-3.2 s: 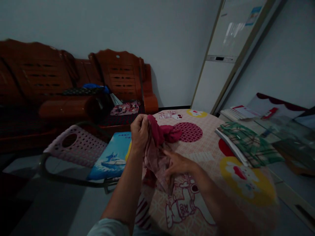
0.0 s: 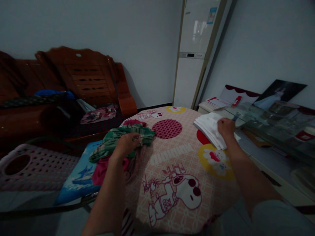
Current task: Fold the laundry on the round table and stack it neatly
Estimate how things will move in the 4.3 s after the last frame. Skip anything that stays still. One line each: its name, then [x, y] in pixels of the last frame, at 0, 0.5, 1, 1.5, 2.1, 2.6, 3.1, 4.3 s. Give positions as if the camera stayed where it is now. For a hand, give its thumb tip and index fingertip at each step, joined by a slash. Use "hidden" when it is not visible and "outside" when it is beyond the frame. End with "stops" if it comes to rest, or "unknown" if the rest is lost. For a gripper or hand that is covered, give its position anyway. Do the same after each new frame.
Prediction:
white T-shirt: hidden [181, 135] [135, 128] [148, 134] stops
white T-shirt: hidden [229, 135] [229, 135] [213, 128] [175, 151] [122, 145] [135, 159] [135, 159]
white T-shirt with black print: hidden hidden hidden hidden [217, 135] [212, 130] [204, 121] [104, 141]
gray shirt with white sleeves: hidden hidden hidden hidden hidden hidden [217, 135] [210, 130]
left hand: [141, 140]/[141, 138] [168, 136]/[168, 124] [105, 112]/[107, 104] [142, 136]/[144, 131] [166, 136]/[170, 135] [115, 124]/[119, 124] [144, 121]/[144, 120] [121, 134]/[123, 136]

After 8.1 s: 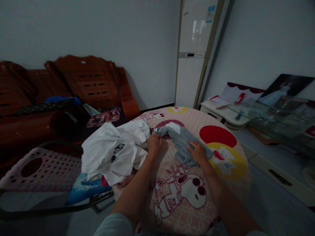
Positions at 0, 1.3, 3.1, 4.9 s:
gray shirt with white sleeves: [182, 141] [180, 143] [177, 159] [172, 148]
left hand: [163, 139]/[165, 140] [166, 136]/[165, 131] [168, 138]/[168, 131] [157, 120]/[152, 111]
right hand: [187, 147]/[187, 143] [185, 131]/[183, 129] [191, 143]/[190, 146] [197, 120]/[197, 120]

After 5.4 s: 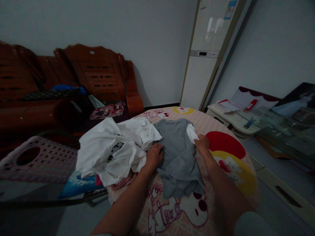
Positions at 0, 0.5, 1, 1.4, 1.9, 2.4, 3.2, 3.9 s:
gray shirt with white sleeves: [177, 155] [181, 153] [183, 157] [186, 163] [187, 162] [187, 162] [193, 167] [194, 172]
left hand: [162, 152]/[164, 147] [162, 151]/[165, 146] [158, 176]/[171, 167] [165, 182]/[179, 174] [173, 183]/[179, 178] [170, 181]/[175, 176] [173, 180]/[174, 180] [164, 205]/[158, 206]
right hand: [197, 139]/[197, 138] [202, 142]/[201, 140] [211, 153]/[209, 151] [231, 165]/[224, 160] [216, 167]/[212, 166] [217, 167]/[212, 167] [232, 163]/[228, 164] [235, 175]/[237, 175]

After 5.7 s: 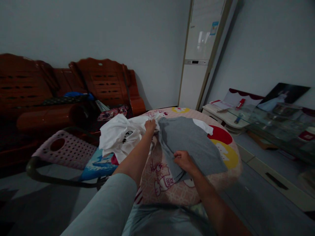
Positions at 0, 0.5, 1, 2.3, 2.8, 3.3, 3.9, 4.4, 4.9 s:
gray shirt with white sleeves: [190, 144] [192, 146] [193, 146] [191, 146] [191, 148] [190, 149] [190, 150] [190, 150] [182, 150]
right hand: [174, 161]/[171, 159] [180, 164]/[175, 160] [179, 161]/[176, 156] [179, 144]/[179, 146] [179, 135]/[178, 134] [211, 130]/[211, 129] [212, 133]/[211, 133] [204, 127]/[204, 125] [183, 140]/[181, 141]

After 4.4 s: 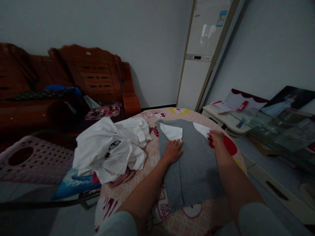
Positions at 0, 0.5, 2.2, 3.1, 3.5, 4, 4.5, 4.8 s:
gray shirt with white sleeves: [190, 161] [181, 162] [180, 161] [181, 161] [181, 161] [183, 161] stops
left hand: [183, 150]/[183, 143] [174, 142]/[169, 132] unknown
right hand: [207, 134]/[207, 132] [183, 151]/[180, 151] [187, 167]/[184, 159] [198, 159]/[193, 157] [203, 164]/[199, 162] [196, 150]/[193, 152] [190, 131]/[189, 133] [187, 125]/[186, 127]

